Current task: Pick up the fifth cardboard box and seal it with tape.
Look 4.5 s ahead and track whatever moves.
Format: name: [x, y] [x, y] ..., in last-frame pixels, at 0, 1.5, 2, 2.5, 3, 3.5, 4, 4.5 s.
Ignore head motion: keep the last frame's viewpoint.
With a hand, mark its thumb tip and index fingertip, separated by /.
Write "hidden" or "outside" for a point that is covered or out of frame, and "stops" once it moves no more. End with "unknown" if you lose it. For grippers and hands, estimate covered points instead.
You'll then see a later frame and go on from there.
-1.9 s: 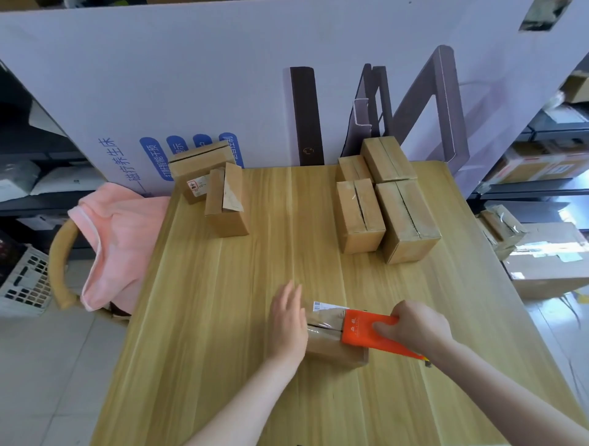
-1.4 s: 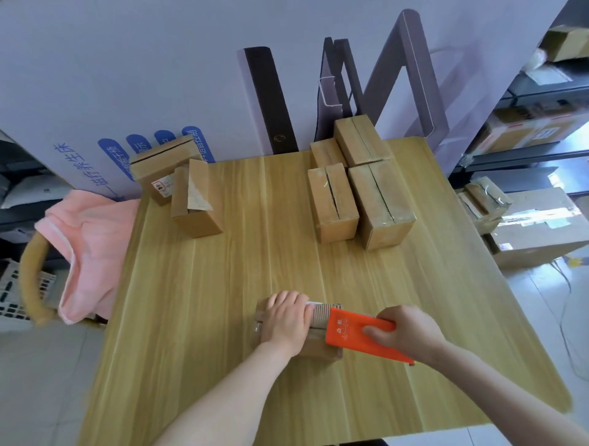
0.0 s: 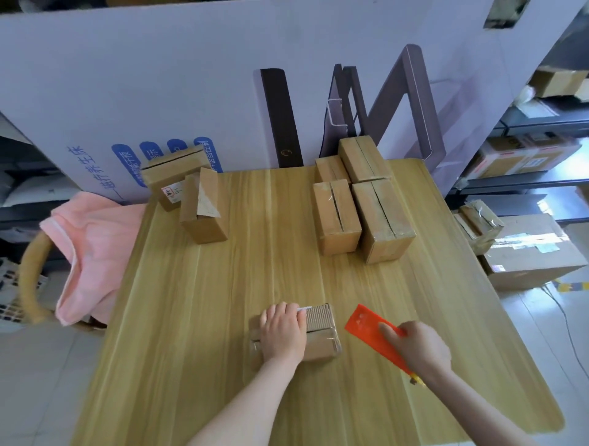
orange tape dispenser: [382, 339] [343, 305] [366, 336] [349, 333] [342, 324] [328, 336] [352, 300] [337, 314]
small cardboard box with white label: [296, 336] [275, 351] [275, 351] [275, 351] [281, 348] [287, 352] [312, 352] [316, 362]
left hand: [301, 308]/[300, 313] [284, 278]/[295, 270] [275, 286]/[273, 284] [273, 293]/[272, 294] [275, 301]/[272, 308] [274, 302]/[274, 308] [279, 315]/[275, 317] [307, 303]/[313, 311]
right hand: [383, 322]/[401, 348] [350, 300]/[362, 312] [366, 322]/[379, 336] [348, 318]/[364, 332] [342, 309]/[360, 324] [335, 320]/[340, 329] [365, 285]/[371, 321] [351, 304]/[348, 335]

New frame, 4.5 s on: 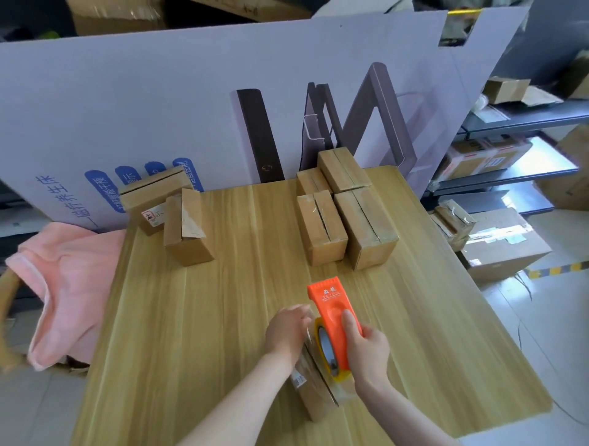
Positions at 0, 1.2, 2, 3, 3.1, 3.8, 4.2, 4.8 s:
orange tape dispenser: [333, 324] [333, 323] [312, 301] [337, 315] [334, 315] [330, 316] [332, 323] [371, 373]
small cardboard box with white label: [318, 375] [313, 365] [310, 357] [282, 377] stops
left hand: [302, 316]/[309, 323] [284, 330]/[254, 321] [270, 359]/[257, 349] [289, 266]/[303, 282] [298, 275]/[305, 285] [295, 286]/[294, 290] [282, 298]/[291, 291] [281, 311]/[283, 312]
right hand: [346, 312]/[347, 344] [344, 312]/[350, 345] [321, 292]/[327, 319] [345, 310]/[344, 318] [343, 310]/[341, 317] [341, 309]/[341, 324] [339, 319]/[351, 333] [372, 360]/[385, 379]

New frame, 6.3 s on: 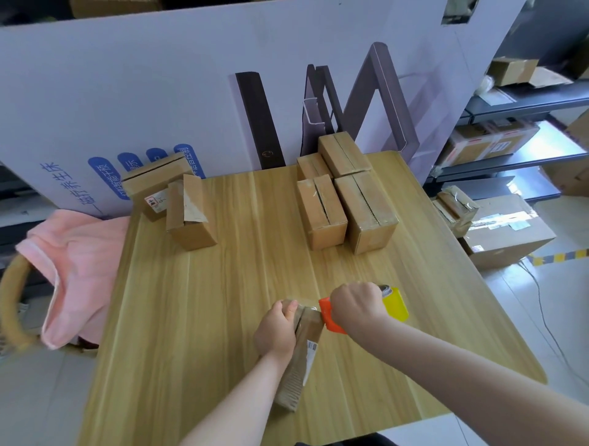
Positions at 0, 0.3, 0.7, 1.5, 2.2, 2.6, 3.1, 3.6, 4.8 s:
orange tape dispenser: [364, 311] [364, 299] [375, 307] [355, 306] [349, 308] [350, 309] [347, 309] [326, 280] [370, 240]
small cardboard box with white label: [300, 357] [310, 355] [310, 355] [332, 352] [328, 350] [323, 349] [324, 347] [319, 335] [290, 226]
left hand: [290, 299]/[282, 301] [288, 304]/[286, 316] [283, 304]/[279, 312] [311, 302]/[313, 292] [309, 301]/[310, 285] [291, 309]/[272, 293] [285, 313]/[283, 306] [285, 345]/[276, 344] [285, 219]/[277, 233]
right hand: [344, 302]/[344, 312] [348, 294]/[348, 303] [371, 292]/[383, 302] [371, 288]/[364, 318] [364, 293]/[356, 320] [363, 292]/[356, 320] [362, 291]/[356, 319] [339, 268]/[337, 293] [385, 228]/[374, 247]

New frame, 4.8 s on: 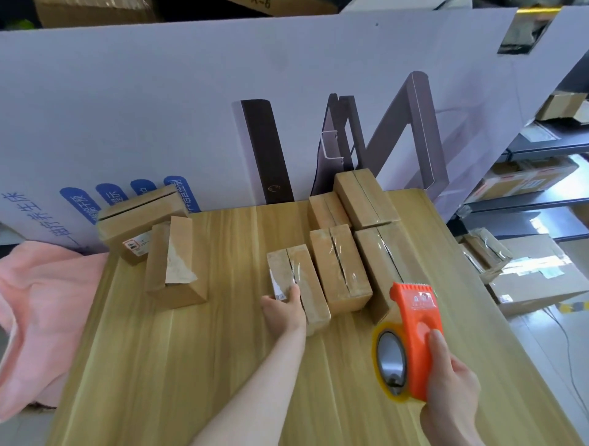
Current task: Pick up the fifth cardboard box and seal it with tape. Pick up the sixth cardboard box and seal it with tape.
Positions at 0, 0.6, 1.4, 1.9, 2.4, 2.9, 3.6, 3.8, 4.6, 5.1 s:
orange tape dispenser: [410, 342] [405, 316] [272, 298] [276, 356] [378, 414] outside outside outside outside outside
small cardboard box with white label: [298, 287] [299, 272] stops
small plain cardboard box: [177, 262] [177, 262] [177, 259] [173, 306] [273, 408] outside outside stops
left hand: [292, 285]/[282, 300] [299, 264]/[274, 271] [198, 262]/[158, 240] [190, 322]/[163, 285] outside/[274, 385] outside/[362, 444] [363, 436]/outside [312, 434]/outside outside outside
right hand: [431, 328]/[416, 354] [422, 300]/[414, 328] [291, 286]/[280, 311] [296, 341]/[286, 374] [398, 391]/[392, 430] [474, 421]/outside outside outside outside outside

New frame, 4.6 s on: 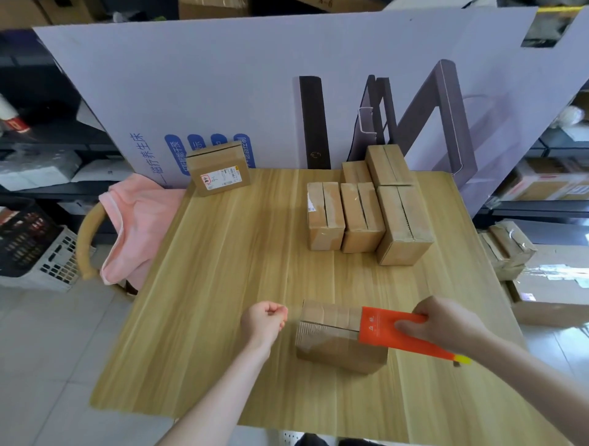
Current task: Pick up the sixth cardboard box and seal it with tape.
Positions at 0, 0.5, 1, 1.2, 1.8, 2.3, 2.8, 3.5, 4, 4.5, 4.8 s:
orange tape dispenser: [403, 333] [385, 329] [384, 331] [387, 334] [437, 353] [418, 339] [421, 320] [392, 294] [402, 302] [409, 310] [390, 310]
small plain cardboard box: [340, 337] [340, 337] [339, 338] [344, 339] [350, 336] [351, 337] [343, 324] [317, 329] stops
left hand: [282, 312]/[285, 316] [295, 319]/[297, 320] [306, 315]/[297, 305] [344, 303]/[345, 292] [343, 306]/[340, 316] [344, 306]/[340, 315] [344, 307]/[329, 303] [357, 255]/[355, 265] [305, 259]/[309, 257] [311, 265]/[311, 271] [312, 274]/[309, 280]
right hand: [394, 319]/[420, 331] [379, 314]/[402, 320] [380, 317]/[404, 326] [383, 321]/[405, 330] [437, 343]/[448, 350] [410, 320]/[432, 326] [426, 308]/[438, 331] [400, 290]/[400, 300] [410, 296]/[416, 309] [406, 295]/[421, 311] [389, 298]/[405, 311]

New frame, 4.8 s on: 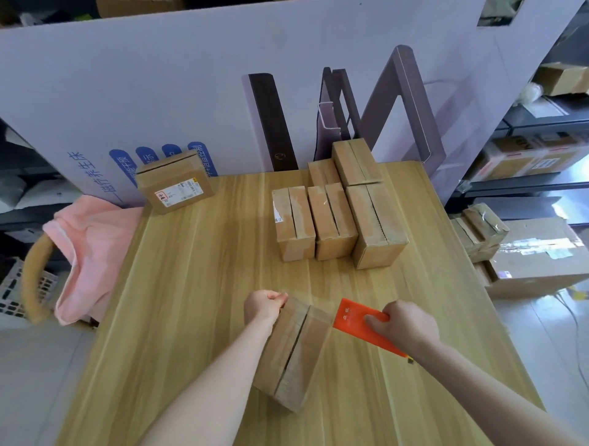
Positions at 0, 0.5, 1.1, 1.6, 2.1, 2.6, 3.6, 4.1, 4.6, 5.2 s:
orange tape dispenser: [368, 326] [361, 321] [362, 314] [358, 332] [359, 333] [359, 334] [344, 318] [386, 323] [346, 331] [340, 329]
small plain cardboard box: [292, 354] [302, 364] [329, 368] [333, 372] [340, 376] [337, 374] [327, 369] [319, 347] [298, 365] [298, 365]
left hand: [284, 292]/[283, 298] [292, 305]/[291, 306] [281, 329]/[288, 338] [291, 341]/[277, 337] [316, 330]/[321, 313] [307, 325]/[302, 298] [290, 370]/[274, 349] [289, 338]/[287, 361] [310, 295]/[308, 295] [275, 275]/[299, 298]
right hand: [366, 313]/[384, 325] [360, 306]/[380, 319] [362, 300]/[380, 321] [369, 318]/[376, 353] [371, 320]/[377, 355] [370, 322]/[377, 352] [352, 306]/[355, 336] [400, 312]/[397, 342] [352, 325]/[354, 336] [346, 320]/[348, 333]

